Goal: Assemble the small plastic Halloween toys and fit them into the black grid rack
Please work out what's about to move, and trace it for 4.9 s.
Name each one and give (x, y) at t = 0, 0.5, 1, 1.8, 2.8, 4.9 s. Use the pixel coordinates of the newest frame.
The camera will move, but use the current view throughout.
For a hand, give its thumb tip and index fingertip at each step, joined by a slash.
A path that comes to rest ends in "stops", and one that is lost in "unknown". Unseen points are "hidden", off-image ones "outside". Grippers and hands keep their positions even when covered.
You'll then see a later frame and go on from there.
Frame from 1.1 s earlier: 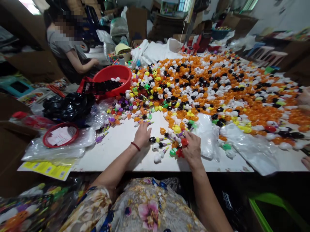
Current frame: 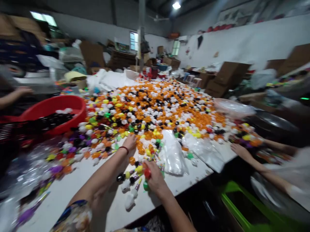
red-headed toy stick: (147, 171) (148, 173) (139, 175) (140, 183) (158, 175) hidden
orange pumpkin toy head: hidden (132, 161) (132, 164) hidden (148, 173) hidden
left hand: (140, 139)/(140, 140) (132, 144)/(128, 148) (133, 165)/(131, 171) unknown
right hand: (149, 171)/(142, 162) (142, 173)/(139, 164) (144, 183)/(134, 166) (139, 189)/(138, 193) (154, 176)/(150, 171) (119, 119)/(117, 117)

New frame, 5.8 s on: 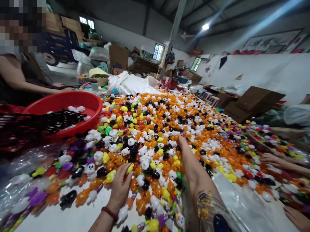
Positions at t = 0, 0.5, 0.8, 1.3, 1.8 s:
red and green toy stick: (130, 121) (128, 116) (127, 132) (182, 213) outside
bright yellow toy head: (130, 168) (128, 169) (127, 172) (126, 165) outside
left hand: (132, 171)/(132, 164) (132, 172)/(129, 165) (131, 173)/(126, 168) (126, 169)/(126, 160) outside/(126, 229)

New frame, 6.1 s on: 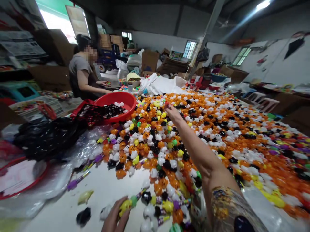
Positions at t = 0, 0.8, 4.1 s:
small red-headed toy: (166, 104) outside hidden
right hand: (163, 108)/(163, 107) outside outside

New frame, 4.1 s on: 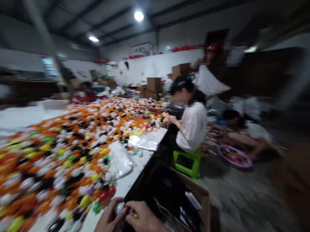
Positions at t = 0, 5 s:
left hand: (126, 208)/(125, 204) outside
right hand: (126, 218)/(120, 211) (69, 215)/(68, 213)

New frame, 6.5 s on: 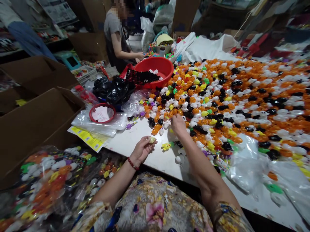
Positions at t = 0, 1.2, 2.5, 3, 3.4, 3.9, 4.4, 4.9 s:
pale yellow toy head: (152, 140) (171, 156) hidden hidden hidden hidden hidden hidden
orange pumpkin toy head: hidden hidden hidden hidden hidden (157, 139) (155, 142) (164, 147)
white-headed toy stick: hidden hidden hidden hidden hidden (165, 127) (165, 136) (170, 153)
left hand: (152, 139)/(150, 138) (173, 157)/(169, 153) unknown
right hand: (171, 122)/(170, 121) (180, 160)/(181, 159) unknown

